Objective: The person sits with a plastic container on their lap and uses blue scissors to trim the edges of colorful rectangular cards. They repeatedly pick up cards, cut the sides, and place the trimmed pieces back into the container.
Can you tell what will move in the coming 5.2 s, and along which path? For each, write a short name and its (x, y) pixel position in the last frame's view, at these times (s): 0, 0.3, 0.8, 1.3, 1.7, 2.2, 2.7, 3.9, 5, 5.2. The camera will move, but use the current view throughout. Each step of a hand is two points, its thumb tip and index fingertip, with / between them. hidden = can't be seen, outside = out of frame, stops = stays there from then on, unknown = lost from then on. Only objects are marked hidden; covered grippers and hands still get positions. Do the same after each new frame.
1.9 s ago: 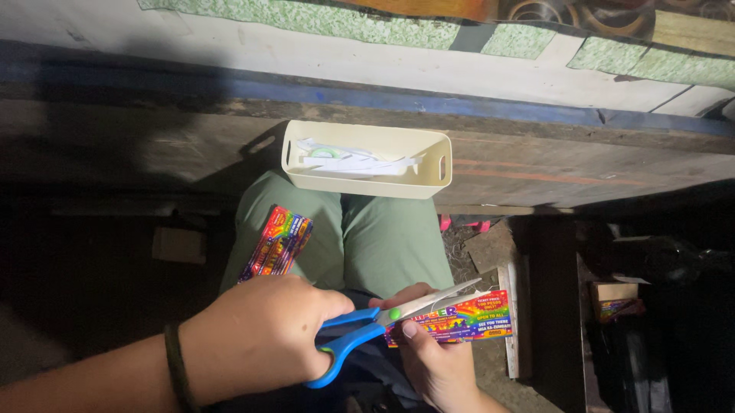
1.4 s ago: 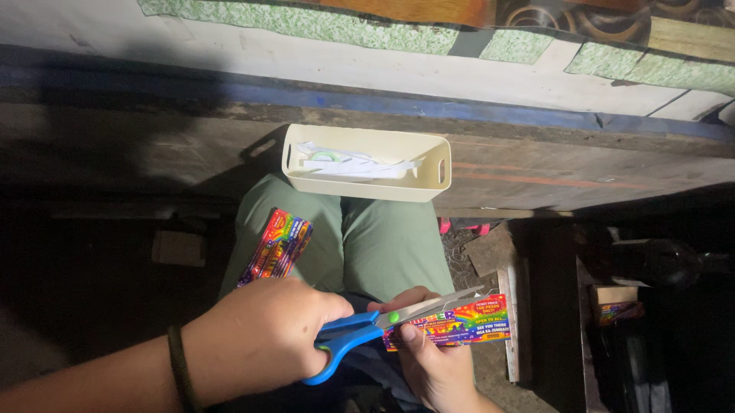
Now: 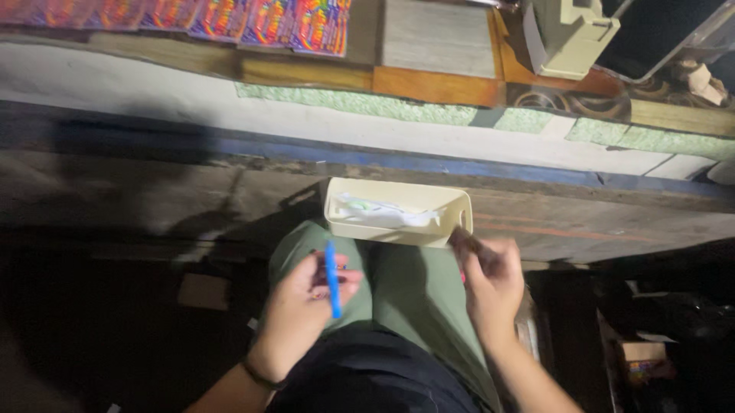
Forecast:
blue-handled scissors: (331, 262) (270, 260) (268, 263) (284, 269) (279, 265) (271, 260) (332, 288) (390, 358) stops
colorful rainbow card: (475, 247) (407, 213) hidden hidden hidden hidden hidden hidden hidden hidden
colorful rainbow card: (312, 292) (312, 292) (312, 292) (312, 292) (329, 281) (346, 281) (397, 281) (465, 388) stops
left hand: (351, 288)/(345, 263) (300, 288)/(292, 267) (292, 291)/(280, 271) (302, 299)/(283, 278) (300, 292)/(283, 275) (300, 288)/(281, 266) (354, 335)/(346, 301) (339, 404)/(349, 376) (339, 400)/(339, 385) (337, 398)/(341, 385)
right hand: (465, 252)/(477, 244) (428, 224)/(430, 214) (368, 281)/(376, 257) (330, 295)/(336, 258) (364, 271)/(366, 273) (390, 276)/(386, 280) (422, 257)/(426, 237) (460, 385)/(444, 362) stops

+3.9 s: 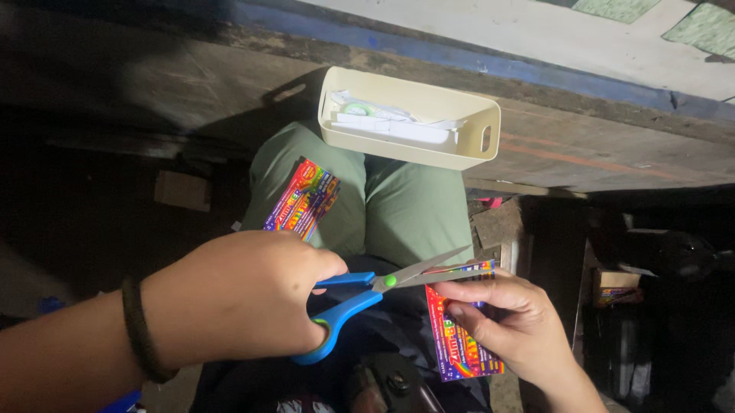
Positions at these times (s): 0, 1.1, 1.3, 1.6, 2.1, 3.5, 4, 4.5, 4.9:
blue-handled scissors: (381, 285) (384, 286) (383, 285) (384, 288) (392, 290) (345, 214) (390, 199) (358, 241) (359, 275)
colorful rainbow card: (464, 321) (464, 323) (464, 322) (462, 325) (455, 331) (429, 239) (404, 274) (446, 282) (449, 301)
left hand: (313, 332)/(330, 298) (314, 326)/(317, 308) (312, 323)/(319, 308) (314, 324)/(316, 313) (316, 331)/(332, 317) (376, 243)/(371, 206) (397, 248)/(391, 211) (331, 320)/(309, 266) (285, 329)/(288, 288)
right hand: (454, 312)/(442, 288) (454, 314)/(440, 289) (454, 314)/(439, 289) (453, 314)/(439, 290) (441, 319)/(429, 295) (419, 296)/(477, 202) (445, 306)/(436, 284) (438, 287)/(420, 249) (444, 305)/(429, 271)

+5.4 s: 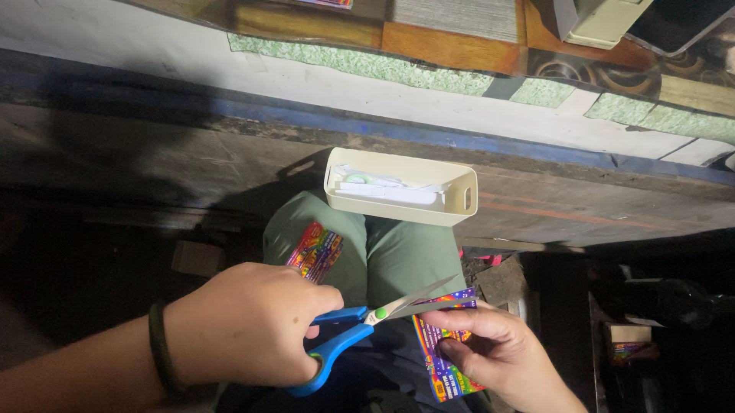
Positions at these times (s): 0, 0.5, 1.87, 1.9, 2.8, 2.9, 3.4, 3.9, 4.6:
blue-handled scissors: (373, 318) (373, 320) (375, 322) (375, 322) (374, 324) (375, 324) (383, 327) (384, 317) (346, 233)
colorful rainbow card: (450, 345) (448, 348) (447, 350) (447, 350) (445, 351) (445, 351) (436, 357) (435, 350) (436, 301)
left hand: (313, 362)/(313, 335) (316, 363)/(314, 342) (317, 359)/(317, 343) (317, 359)/(317, 344) (310, 358)/(312, 352) (313, 360)/(315, 352) (326, 365)/(325, 355) (344, 378)/(332, 353) (388, 277)/(378, 251)
right hand: (448, 352)/(429, 320) (446, 356)/(427, 322) (443, 355)/(425, 325) (443, 355)/(425, 325) (442, 356)/(423, 323) (442, 356)/(424, 324) (436, 358)/(408, 332) (434, 354)/(410, 327) (468, 281)/(475, 224)

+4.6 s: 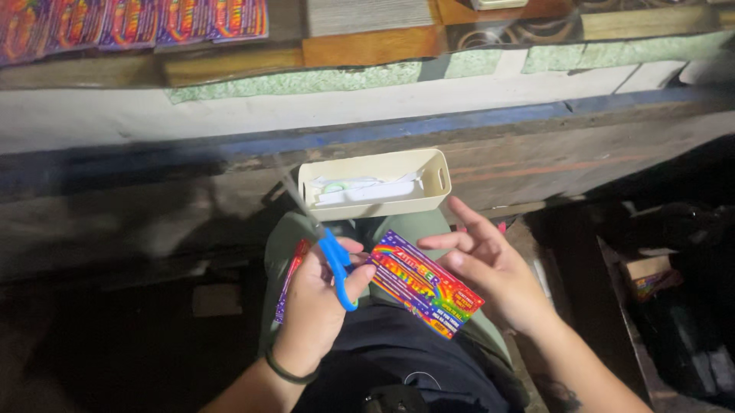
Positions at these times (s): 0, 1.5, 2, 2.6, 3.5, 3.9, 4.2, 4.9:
blue-handled scissors: (324, 237) (350, 287) (363, 306) (337, 301) (297, 257) (304, 271) (358, 288) (372, 297)
colorful rainbow card: (424, 285) (468, 269) (478, 276) (468, 282) (470, 285) (467, 277) (478, 271) (481, 286)
left hand: (372, 272)/(359, 248) (329, 343)/(319, 313) (307, 344)/(311, 322) (293, 319)/(309, 307) (287, 309)/(298, 299) (281, 301)/(290, 287) (314, 323)/(330, 295) (322, 345)/(321, 323)
right hand: (450, 259)/(449, 201) (438, 298)/(434, 278) (447, 303)/(443, 292) (441, 313)/(444, 281) (437, 314)/(432, 291) (433, 315)/(427, 291) (441, 305)/(437, 283) (438, 321)/(440, 295)

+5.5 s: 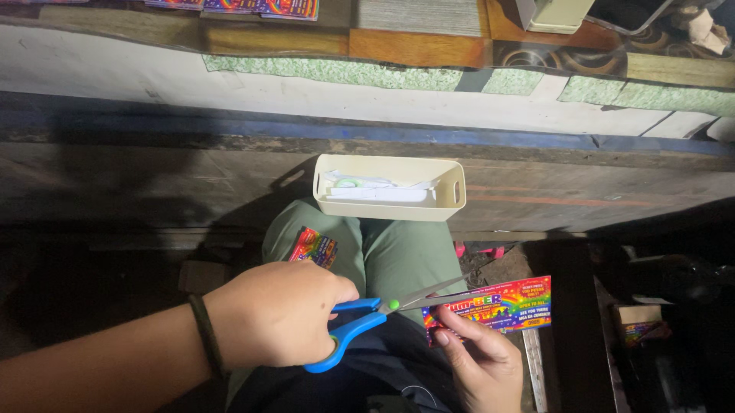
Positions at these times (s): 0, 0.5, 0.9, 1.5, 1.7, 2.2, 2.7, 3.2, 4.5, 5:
blue-handled scissors: (386, 307) (386, 309) (386, 310) (382, 313) (383, 312) (383, 313) (381, 314) (382, 314) (397, 316) (401, 318)
colorful rainbow card: (488, 309) (486, 309) (485, 310) (486, 310) (485, 309) (485, 310) (484, 308) (483, 310) (469, 317) (474, 316)
left hand: (323, 344)/(325, 330) (321, 345)/(324, 331) (322, 342)/(330, 330) (319, 347)/(329, 328) (319, 346)/(331, 329) (320, 345)/(332, 332) (321, 346)/(333, 331) (319, 344)/(331, 334) (340, 353)/(346, 340) (339, 354)/(337, 347)
right hand: (440, 338)/(445, 315) (438, 340)/(443, 318) (437, 340)/(443, 318) (438, 342)/(443, 319) (438, 341)/(443, 319) (438, 341)/(443, 319) (437, 342)/(442, 318) (436, 343)/(442, 319) (420, 348)/(422, 324) (422, 347)/(422, 326)

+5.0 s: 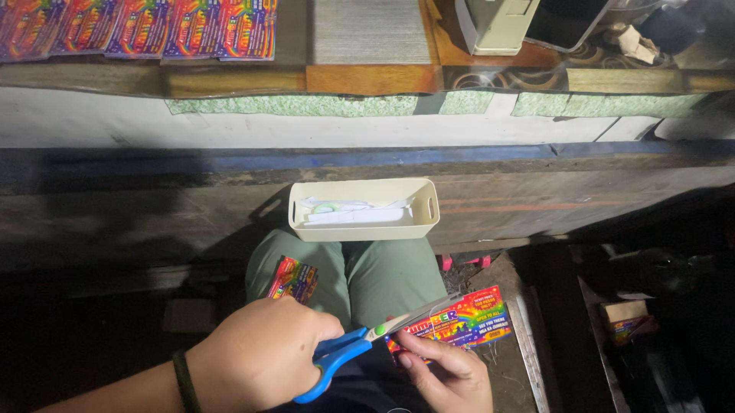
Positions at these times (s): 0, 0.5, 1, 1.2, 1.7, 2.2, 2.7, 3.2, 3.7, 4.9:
blue-handled scissors: (374, 333) (379, 332) (377, 333) (378, 332) (383, 333) (381, 330) (349, 279) (322, 286) (244, 290) (232, 284)
colorful rainbow card: (451, 325) (438, 327) (437, 326) (438, 326) (429, 330) (429, 328) (418, 311) (431, 268) (351, 205) (367, 218)
left hand: (314, 374)/(313, 368) (327, 376)/(338, 360) (326, 371)/(333, 360) (326, 370)/(330, 363) (336, 374)/(351, 358) (333, 369)/(339, 362) (350, 346)/(331, 311) (346, 312)/(337, 290) (273, 316)/(268, 299) (264, 308)/(258, 295)
right hand: (404, 360)/(402, 339) (395, 361)/(390, 342) (392, 361)/(389, 342) (392, 364)/(388, 342) (383, 362)/(379, 346) (383, 360)/(379, 344) (382, 355)/(393, 305) (422, 286)/(426, 255) (395, 212)/(374, 185) (389, 214)/(398, 216)

